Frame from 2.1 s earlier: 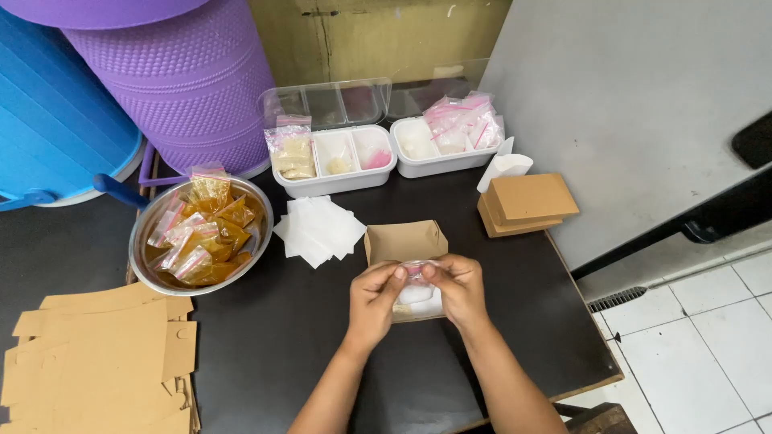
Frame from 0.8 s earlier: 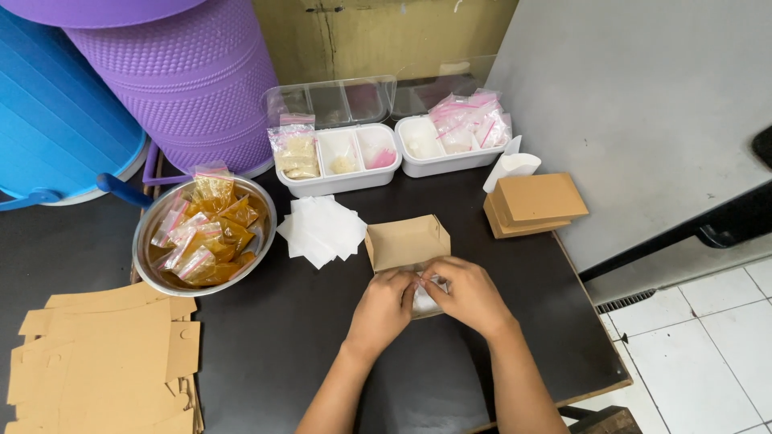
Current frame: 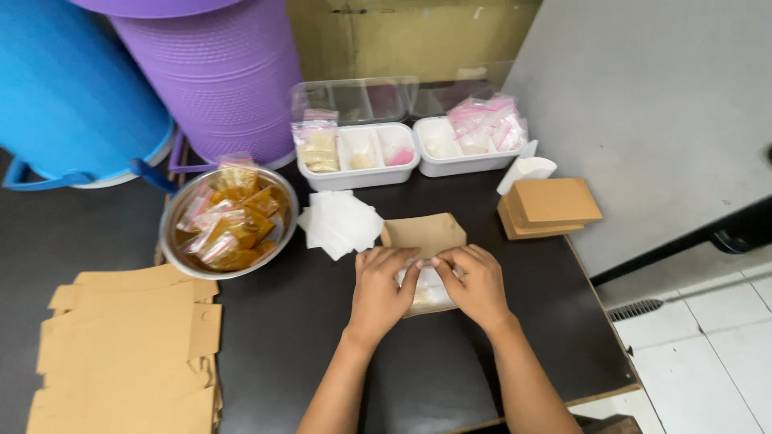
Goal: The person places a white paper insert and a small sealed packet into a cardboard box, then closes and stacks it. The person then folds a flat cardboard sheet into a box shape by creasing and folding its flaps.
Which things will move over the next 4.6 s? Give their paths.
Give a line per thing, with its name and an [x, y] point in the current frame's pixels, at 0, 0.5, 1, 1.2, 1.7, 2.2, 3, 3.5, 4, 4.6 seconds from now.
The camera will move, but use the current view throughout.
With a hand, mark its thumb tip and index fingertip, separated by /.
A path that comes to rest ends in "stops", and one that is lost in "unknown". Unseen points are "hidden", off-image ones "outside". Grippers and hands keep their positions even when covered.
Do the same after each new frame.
small zip packet of amber sauce: hidden hidden [239, 255] [251, 259] [435, 269] [446, 272] [441, 274] [442, 278] [454, 256] [447, 261]
left hand: [419, 263]/[421, 254] [217, 284]/[211, 271] [216, 267]/[199, 257] [227, 269]/[221, 270] [431, 254]/[427, 240] [447, 256]/[446, 252] [441, 258]/[443, 262] [448, 256]/[450, 255] [451, 266]/[445, 257] [450, 275]/[440, 259]
right hand: [437, 260]/[436, 265] [278, 275]/[275, 265] [222, 259]/[223, 256] [243, 259]/[244, 252] [440, 252]/[445, 251] [450, 259]/[455, 255] [453, 257]/[460, 260] [445, 262]/[449, 262] [474, 237]/[477, 241] [467, 247]/[471, 249]

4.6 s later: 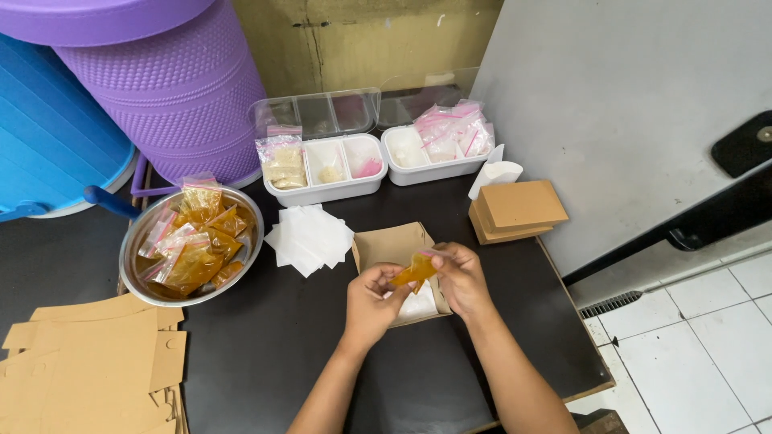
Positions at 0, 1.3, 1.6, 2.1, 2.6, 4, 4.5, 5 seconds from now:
small zip packet of amber sauce: [416, 270] [427, 295] [424, 299] [424, 295] [424, 296] hidden hidden hidden
brown cardboard box with hinged lid: [401, 274] [401, 274] [401, 274] [401, 274] [401, 274] [394, 262] [393, 250] [392, 250]
left hand: [415, 285]/[406, 269] [414, 285]/[414, 279] [411, 290]/[414, 284] [399, 273]/[402, 269] [350, 251]/[347, 253] [351, 270]/[340, 226] [421, 296]/[409, 291] [413, 289]/[409, 289]
right hand: [432, 256]/[437, 258] [427, 279]/[427, 276] [427, 287]/[429, 283] [435, 276]/[432, 267] [448, 240]/[441, 235] [425, 280]/[429, 252] [419, 258]/[428, 244] [416, 282]/[426, 251]

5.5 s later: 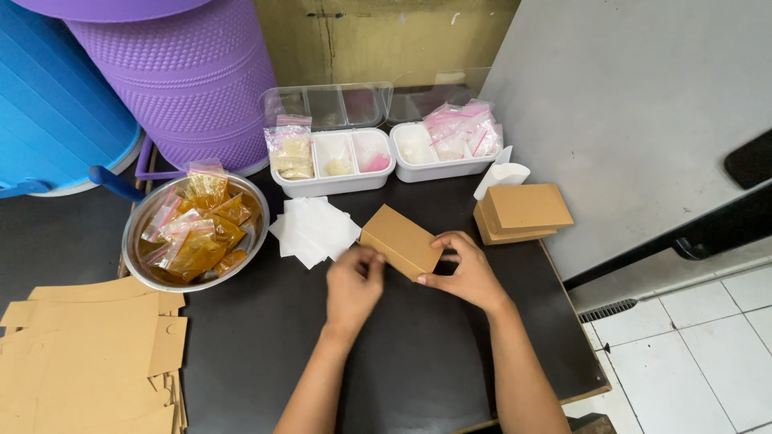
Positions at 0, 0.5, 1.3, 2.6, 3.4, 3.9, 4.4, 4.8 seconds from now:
brown cardboard box with hinged lid: [402, 242] [425, 251] [436, 252] [424, 252] [406, 253] [405, 259] [395, 256] [449, 283]
left hand: [382, 259]/[381, 258] [389, 263]/[392, 257] [401, 266]/[400, 266] [372, 260]/[367, 250] [397, 264]/[381, 258] [392, 249]/[379, 250] [373, 243]/[367, 242] [425, 273]/[411, 265]
right hand: [420, 282]/[433, 248] [408, 276]/[412, 244] [410, 264]/[415, 242] [400, 274]/[413, 246] [415, 251]/[430, 231] [435, 242]/[447, 213] [429, 244]/[433, 242] [484, 281]/[492, 274]

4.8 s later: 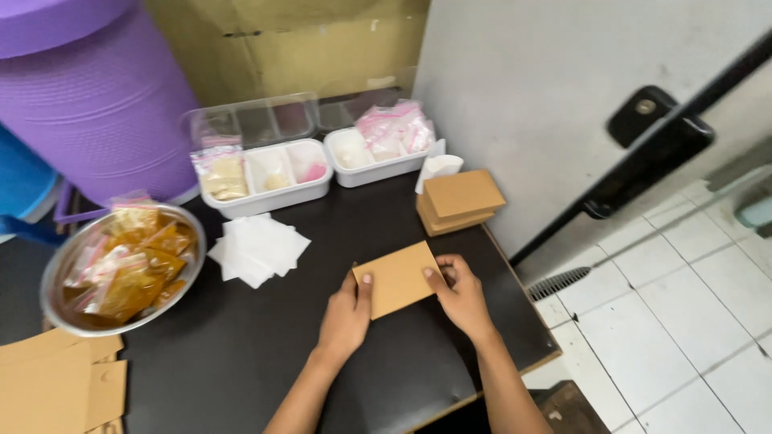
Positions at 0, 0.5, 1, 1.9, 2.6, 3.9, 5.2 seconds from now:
brown cardboard box with hinged lid: [398, 280] [472, 248] [472, 234] stops
flat die-cut cardboard sheet: [48, 392] [48, 392] [48, 392] [48, 392] outside [250, 389] [350, 350]
left hand: [365, 273]/[355, 268] [462, 262]/[433, 249] [466, 263]/[441, 242] [331, 301]/[348, 314] outside outside [302, 285]/[292, 259]
right hand: [429, 272]/[437, 264] [502, 255]/[513, 250] [491, 258]/[518, 244] [349, 311]/[361, 331] outside [338, 260]/[347, 225] [368, 268]/[366, 244]

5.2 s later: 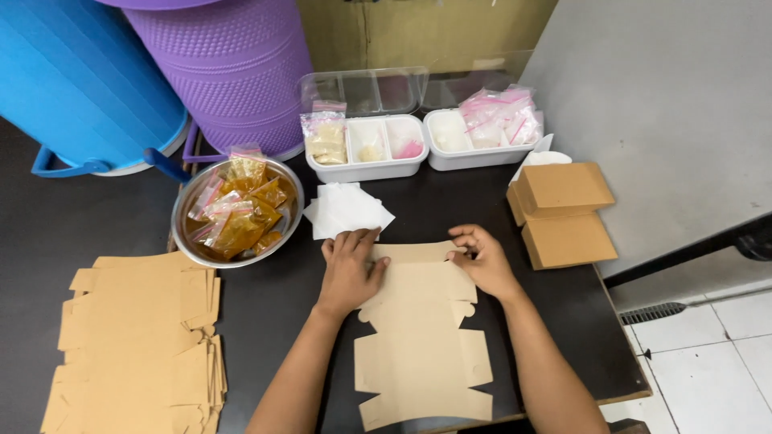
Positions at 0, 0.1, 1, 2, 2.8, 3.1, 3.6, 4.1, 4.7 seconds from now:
left hand: [386, 260]/[380, 232] [380, 261]/[380, 245] [411, 293]/[406, 264] [417, 291]/[404, 258] [400, 294]/[372, 263] [402, 296]/[375, 265] [407, 294]/[389, 259] [399, 291]/[390, 258] [431, 316]/[425, 313]
right hand: [449, 255]/[451, 231] [452, 254]/[450, 231] [450, 262]/[440, 262] [422, 279]/[427, 250] [412, 289]/[416, 258] [404, 297]/[383, 264] [409, 293]/[388, 258] [430, 288]/[435, 249] [440, 248]/[433, 244]

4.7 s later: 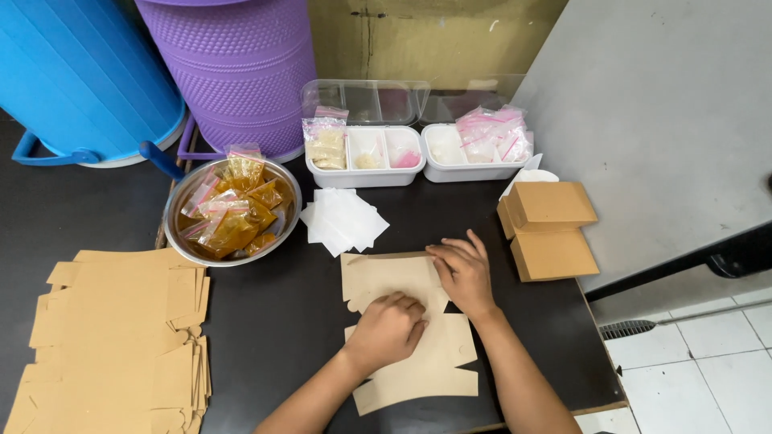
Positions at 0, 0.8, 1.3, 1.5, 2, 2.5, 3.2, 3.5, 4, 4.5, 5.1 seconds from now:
left hand: [424, 321]/[418, 319] [431, 412]/[438, 344] [402, 307]/[394, 272] [402, 305]/[393, 271] [406, 299]/[389, 266] [405, 294]/[399, 264] [375, 294]/[360, 261] [396, 304]/[387, 272] [376, 309]/[358, 271] [375, 273]/[358, 254] [327, 314]/[350, 269]
right hand: [435, 256]/[428, 251] [445, 312]/[428, 312] [413, 300]/[408, 277] [402, 300]/[393, 268] [406, 297]/[402, 265] [409, 286]/[401, 267] [404, 284]/[402, 270] [394, 291]/[387, 265] [423, 294]/[423, 269] [408, 349]/[403, 274] [447, 324]/[431, 260]

